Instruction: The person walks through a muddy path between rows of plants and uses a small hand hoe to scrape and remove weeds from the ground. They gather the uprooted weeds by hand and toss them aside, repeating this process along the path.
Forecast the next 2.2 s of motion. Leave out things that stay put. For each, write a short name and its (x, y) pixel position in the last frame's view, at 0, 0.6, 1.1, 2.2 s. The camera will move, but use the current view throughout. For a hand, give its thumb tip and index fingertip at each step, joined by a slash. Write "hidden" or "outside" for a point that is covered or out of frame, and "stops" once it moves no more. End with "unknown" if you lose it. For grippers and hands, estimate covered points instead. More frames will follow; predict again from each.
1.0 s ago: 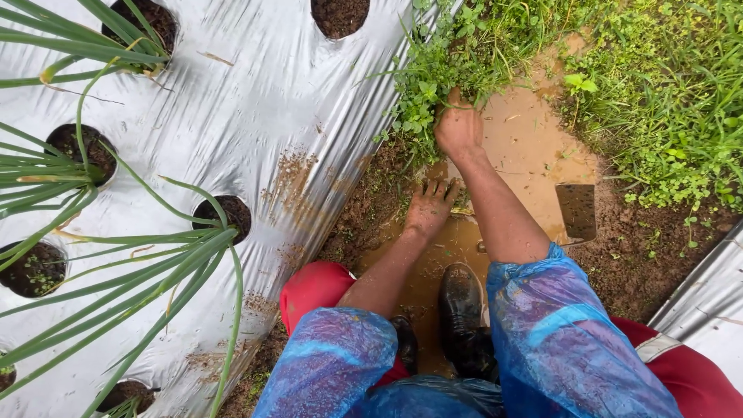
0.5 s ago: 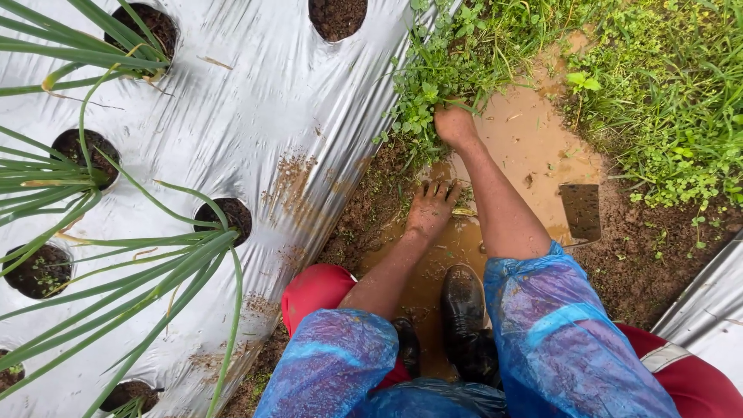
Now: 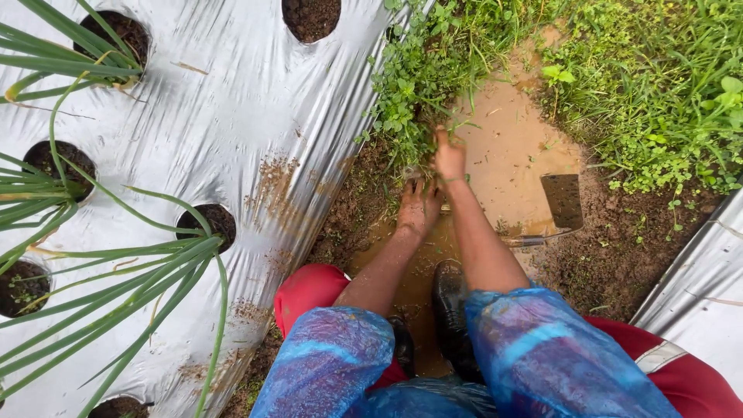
small bunch of grassy weeds: (446, 131) (477, 158) (452, 176) (437, 189)
left hand: (433, 207)/(438, 193) (424, 207)/(439, 162) (422, 206)/(438, 174) (423, 217)/(440, 185)
right hand: (444, 128)/(436, 138) (460, 164)/(468, 170) (454, 192)/(443, 175) (407, 103)/(413, 92)

